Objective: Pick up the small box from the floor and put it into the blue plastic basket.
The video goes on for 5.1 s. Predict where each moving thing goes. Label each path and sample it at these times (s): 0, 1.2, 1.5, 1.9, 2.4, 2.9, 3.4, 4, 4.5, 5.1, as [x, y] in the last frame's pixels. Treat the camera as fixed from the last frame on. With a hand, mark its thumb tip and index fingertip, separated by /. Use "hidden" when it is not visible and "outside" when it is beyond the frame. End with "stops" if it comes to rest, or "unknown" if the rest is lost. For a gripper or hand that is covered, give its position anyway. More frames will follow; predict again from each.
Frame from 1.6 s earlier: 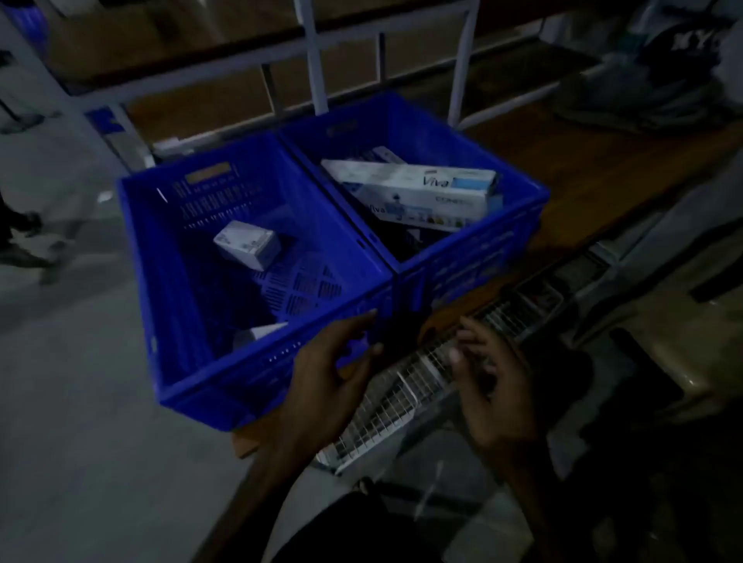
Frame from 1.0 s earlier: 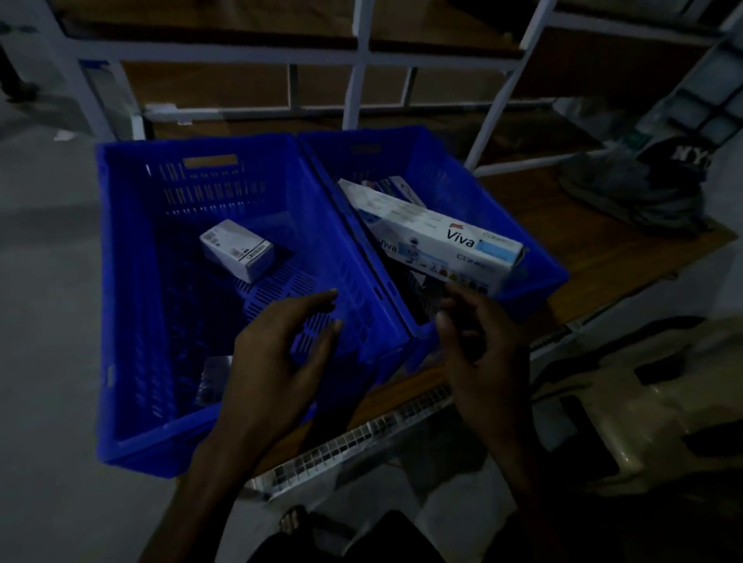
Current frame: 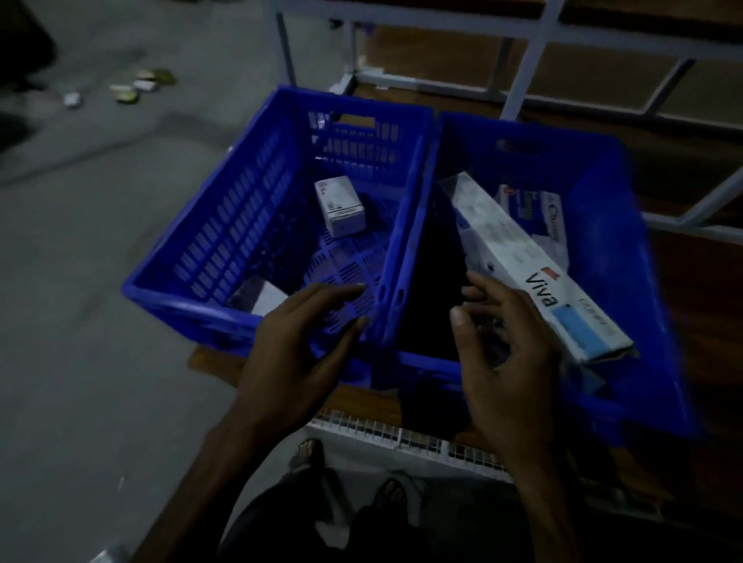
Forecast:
left hand: [361, 317]/[361, 288] outside/[6, 443] outside outside outside outside outside outside outside outside
right hand: [461, 309]/[470, 275] [39, 436]/[29, 417] outside outside outside outside outside outside outside outside

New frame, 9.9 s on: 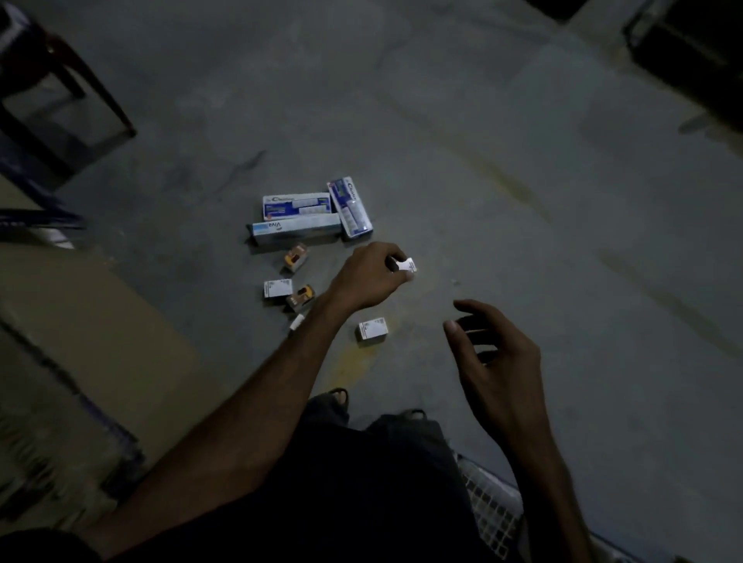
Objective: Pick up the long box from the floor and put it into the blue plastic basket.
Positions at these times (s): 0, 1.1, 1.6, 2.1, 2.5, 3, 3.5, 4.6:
small orange and white 65W charger box: [296, 258] [296, 258] [296, 258] [296, 258] [299, 253] [302, 261] [324, 272] [422, 192]
long white and light blue Viva box: [295, 229] [295, 229] [295, 229] [295, 229] [295, 229] [319, 230] [341, 229] [486, 185]
left hand: [410, 272]/[405, 259] [347, 242]/[346, 239] [317, 246]/[315, 243] [302, 262]/[300, 258] [300, 258]/[296, 253] [307, 266]/[296, 261] [333, 272]/[325, 267] [422, 194]/[413, 184]
right hand: [451, 324]/[454, 306] [387, 204]/[387, 204] [351, 226]/[355, 228] [327, 230]/[323, 215] [328, 239]/[329, 223] [343, 244]/[349, 232] [361, 232]/[374, 229] [493, 227]/[494, 243]

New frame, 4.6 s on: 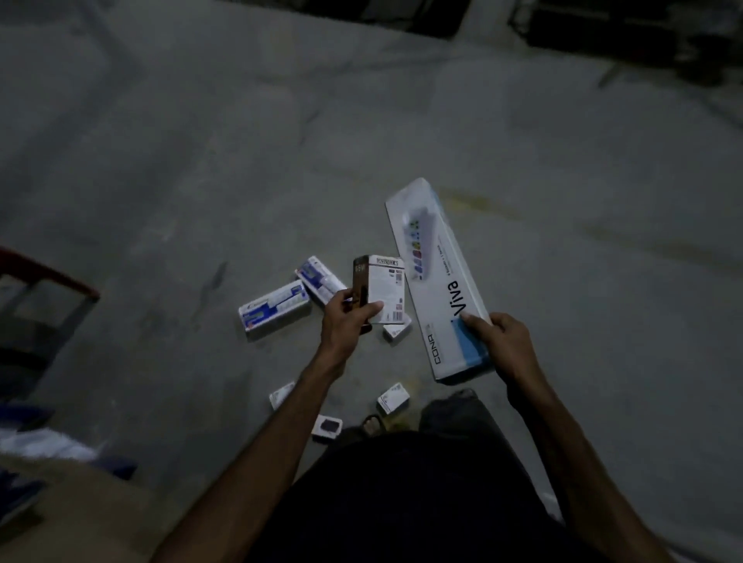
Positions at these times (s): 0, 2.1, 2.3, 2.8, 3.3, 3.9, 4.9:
small orange and white 65W charger box: [380, 289] outside outside outside stops
left hand: [379, 305]/[367, 294] outside outside unknown

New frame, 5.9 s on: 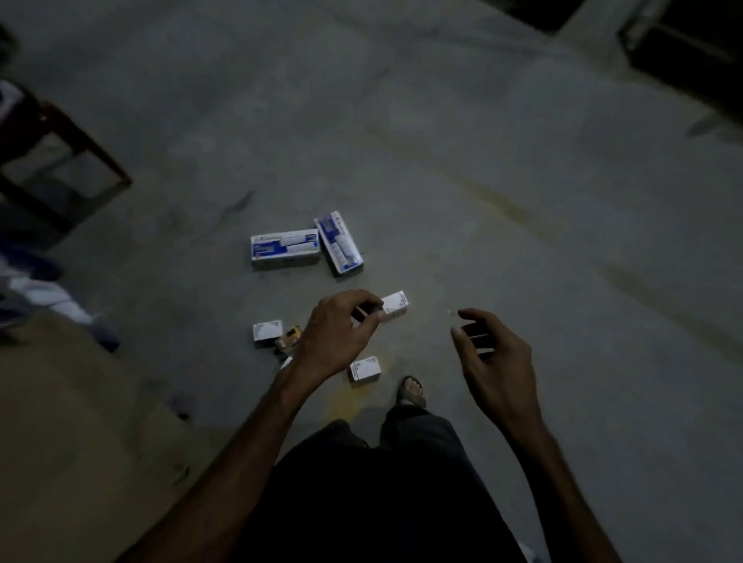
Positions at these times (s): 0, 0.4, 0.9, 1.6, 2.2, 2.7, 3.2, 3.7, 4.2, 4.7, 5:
long blue and white Choice extension socket box: [339, 243] [339, 243] [339, 243] [339, 243] [339, 243] [340, 245] [349, 247] [358, 256] [360, 253] [382, 235] [416, 225]
long blue and white Choice extension socket box: [286, 247] [286, 247] [286, 247] [286, 247] [286, 247] [286, 247] [286, 245] [288, 247] [310, 250] [325, 268] [335, 245]
left hand: [383, 309]/[382, 305] [363, 281]/[361, 278] [320, 269]/[321, 267] [305, 280]/[306, 279] [313, 267]/[311, 263] [306, 255]/[303, 251] [317, 252]/[318, 234] [323, 255]/[322, 233] [302, 244]/[284, 234] [291, 251]/[274, 263] [312, 213]/[287, 204]
right hand: [455, 330]/[457, 316] [425, 261]/[422, 253] [380, 255]/[382, 254] [344, 270]/[350, 264] [329, 266]/[344, 243] [333, 262]/[348, 246] [348, 260]/[360, 246] [356, 266]/[368, 253] [358, 263]/[367, 258] [382, 252]/[395, 247] [415, 245]/[411, 244]

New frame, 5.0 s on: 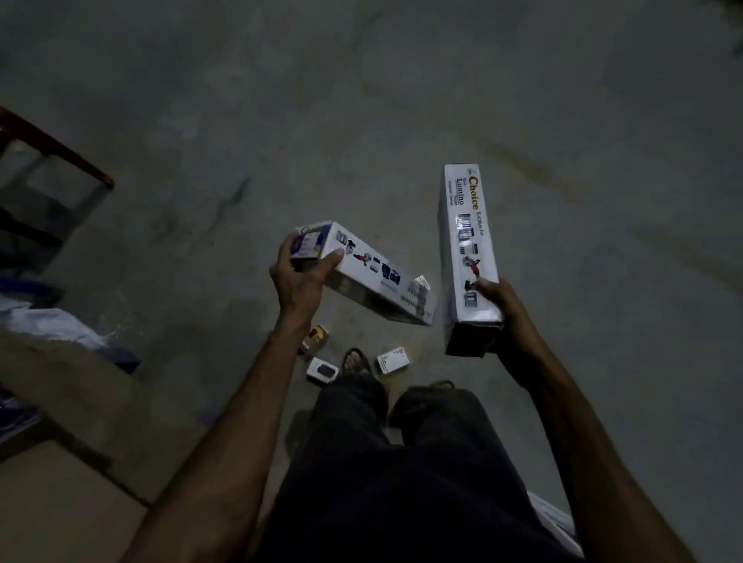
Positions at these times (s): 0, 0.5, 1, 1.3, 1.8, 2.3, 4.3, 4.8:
long blue and white Choice extension socket box: [469, 255] [564, 326] outside outside hidden hidden hidden hidden
long blue and white Choice extension socket box: [366, 273] [418, 320] [716, 486] outside hidden hidden hidden hidden
left hand: [341, 250]/[306, 235] [447, 310]/[403, 234] outside outside unknown
right hand: [476, 286]/[465, 278] [568, 364]/[545, 340] outside outside unknown

